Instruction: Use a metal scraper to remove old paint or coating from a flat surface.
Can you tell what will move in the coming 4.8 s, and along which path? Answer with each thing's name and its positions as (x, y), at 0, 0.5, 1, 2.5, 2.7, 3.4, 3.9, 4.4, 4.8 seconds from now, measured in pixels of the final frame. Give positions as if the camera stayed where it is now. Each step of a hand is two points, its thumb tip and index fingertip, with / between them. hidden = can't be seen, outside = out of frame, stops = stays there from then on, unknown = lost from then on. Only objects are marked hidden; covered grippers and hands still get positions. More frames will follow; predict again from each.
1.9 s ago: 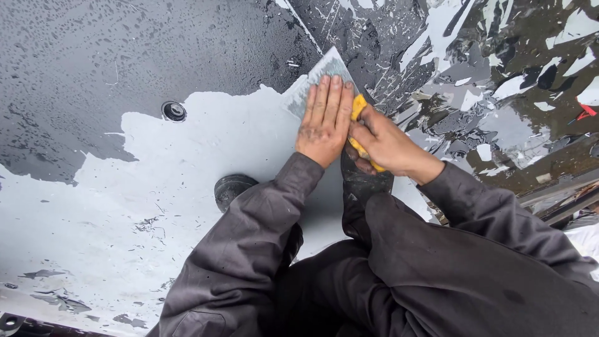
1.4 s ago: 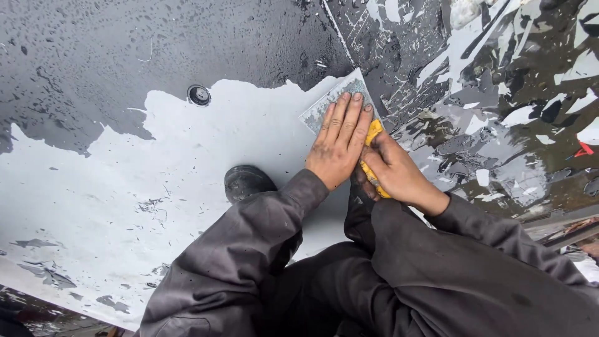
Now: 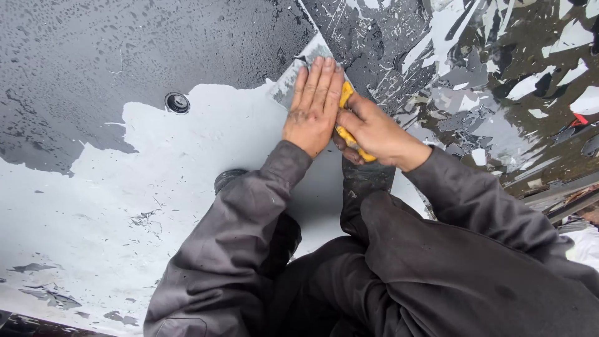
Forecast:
metal scraper with yellow handle: (334, 102) (334, 139) (330, 149) (323, 127) (302, 89) (307, 98) (308, 101) (314, 106) (328, 122)
left hand: (329, 103)/(335, 67) (331, 138)/(336, 106) (328, 147)/(331, 116) (322, 122)/(320, 87) (308, 101)/(306, 61) (312, 110)/(309, 68) (316, 114)/(309, 67) (320, 122)/(318, 76) (323, 123)/(330, 88)
right hand: (337, 113)/(331, 112) (338, 149)/(332, 148) (333, 158)/(329, 155) (325, 129)/(320, 133) (310, 105)/(305, 108) (312, 109)/(308, 114) (316, 112)/(313, 116) (320, 119)/(316, 122) (331, 131)/(326, 135)

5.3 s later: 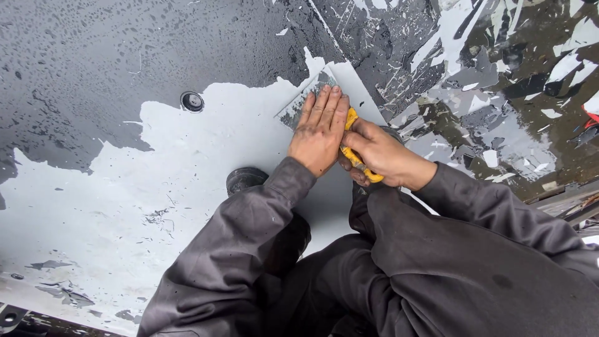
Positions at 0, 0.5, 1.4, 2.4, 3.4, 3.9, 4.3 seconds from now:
metal scraper with yellow handle: (338, 127) (342, 111) (340, 130) (336, 69) (325, 115) (274, 88) (325, 141)
left hand: (337, 130)/(342, 95) (339, 114)/(345, 74) (339, 139)/(347, 100) (335, 85)/(342, 44) (330, 117)/(318, 80) (282, 96)/(267, 56) (321, 140)/(320, 109)
right hand: (344, 137)/(338, 138) (346, 120)/(341, 120) (343, 139)/(338, 142) (339, 88)/(335, 91) (329, 123)/(329, 127) (284, 103)/(283, 103) (328, 148)/(327, 147)

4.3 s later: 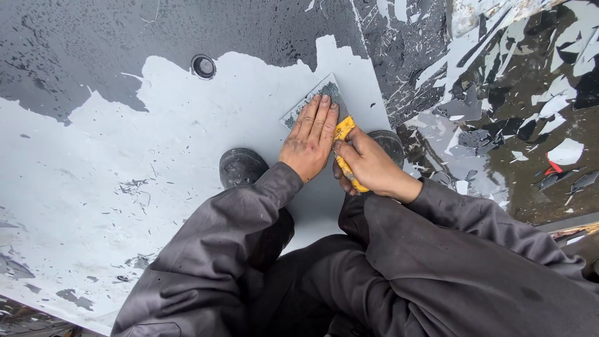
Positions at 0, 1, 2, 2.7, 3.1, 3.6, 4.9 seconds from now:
metal scraper with yellow handle: (333, 138) (347, 133) (388, 92) (350, 96) (385, 84) (308, 99) (349, 95)
left hand: (327, 137)/(333, 105) (340, 136)/(342, 99) (378, 104)/(391, 64) (341, 105)/(348, 67) (377, 92)/(390, 54) (310, 100)/(303, 65) (321, 129)/(319, 89)
right hand: (338, 143)/(335, 143) (354, 137)/(352, 142) (386, 109)/(393, 92) (347, 113)/(349, 99) (380, 102)/(389, 88) (311, 114)/(317, 96) (343, 119)/(347, 112)

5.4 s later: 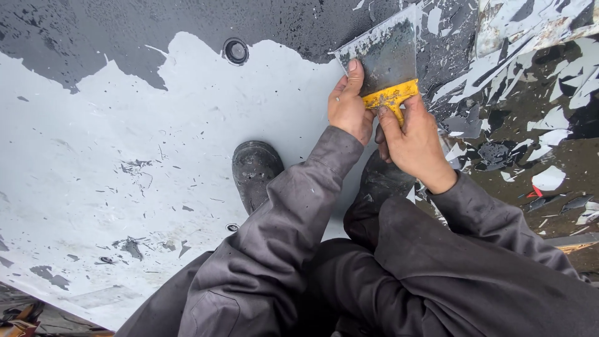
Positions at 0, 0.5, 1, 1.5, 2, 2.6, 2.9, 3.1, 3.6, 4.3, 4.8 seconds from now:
metal scraper with yellow handle: (388, 92) (327, 93) (393, 93) (365, 99) (361, 97) (348, 122) (339, 109) (333, 98) (342, 124) (337, 122) (339, 120)
left hand: (351, 63)/(366, 65) (290, 72)/(313, 69) (356, 61)/(370, 66) (328, 75)/(344, 78) (330, 62)/(338, 83) (321, 88)/(327, 94) (314, 72)/(320, 86) (307, 52)/(312, 68) (332, 84)/(330, 93) (343, 79)/(331, 85) (347, 78)/(335, 83)
right hand: (382, 109)/(388, 97) (331, 112)/(342, 95) (382, 110)/(385, 103) (359, 118)/(369, 113) (350, 108)/(350, 110) (346, 135)/(342, 135) (331, 119)/(327, 129) (326, 106)/(322, 115) (342, 134)/(330, 140) (333, 130)/(310, 134) (330, 127)/(312, 140)

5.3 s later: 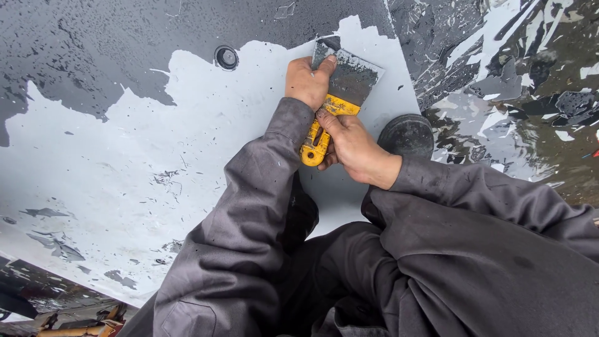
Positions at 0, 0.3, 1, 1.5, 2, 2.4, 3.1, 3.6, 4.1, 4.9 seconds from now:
metal scraper with yellow handle: (336, 103) (350, 89) (382, 111) (357, 103) (391, 61) (400, 116) (370, 100) (379, 89) (377, 83) (380, 110)
left hand: (334, 59)/(333, 67) (339, 45)/(337, 57) (364, 72)/(368, 71) (347, 60)/(341, 71) (390, 13)/(373, 28) (394, 73)/(393, 74) (373, 54)/(360, 65) (370, 43)/(364, 50) (367, 34)/(358, 43) (366, 70)/(364, 78)
right hand: (324, 112)/(312, 127) (342, 101)/(332, 115) (378, 127)/(370, 133) (354, 114)/(341, 120) (384, 71)/(368, 77) (407, 120)/(393, 124) (384, 80)/(390, 86) (391, 60)/(397, 64) (388, 50)/(397, 50) (395, 89)/(402, 82)

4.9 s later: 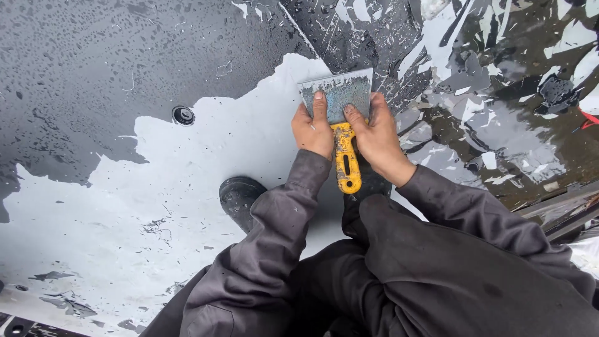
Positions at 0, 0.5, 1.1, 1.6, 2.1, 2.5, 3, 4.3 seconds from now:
metal scraper with yellow handle: (342, 126) (331, 107) (325, 93) (328, 94) (315, 35) (334, 134) (320, 132) (310, 113)
left hand: (321, 91)/(323, 96) (310, 65)/(309, 76) (300, 55)/(298, 66) (297, 71)/(295, 78) (276, 28)/(268, 38) (306, 106)/(307, 104) (289, 113)/(290, 110) (283, 96)/(287, 89)
right hand: (350, 105)/(357, 97) (338, 83)/(341, 79) (325, 64)/(331, 59) (329, 66)/(337, 57) (311, 17)/(319, 22) (337, 112)/(339, 99) (326, 125)/(337, 116) (306, 104)/(307, 92)

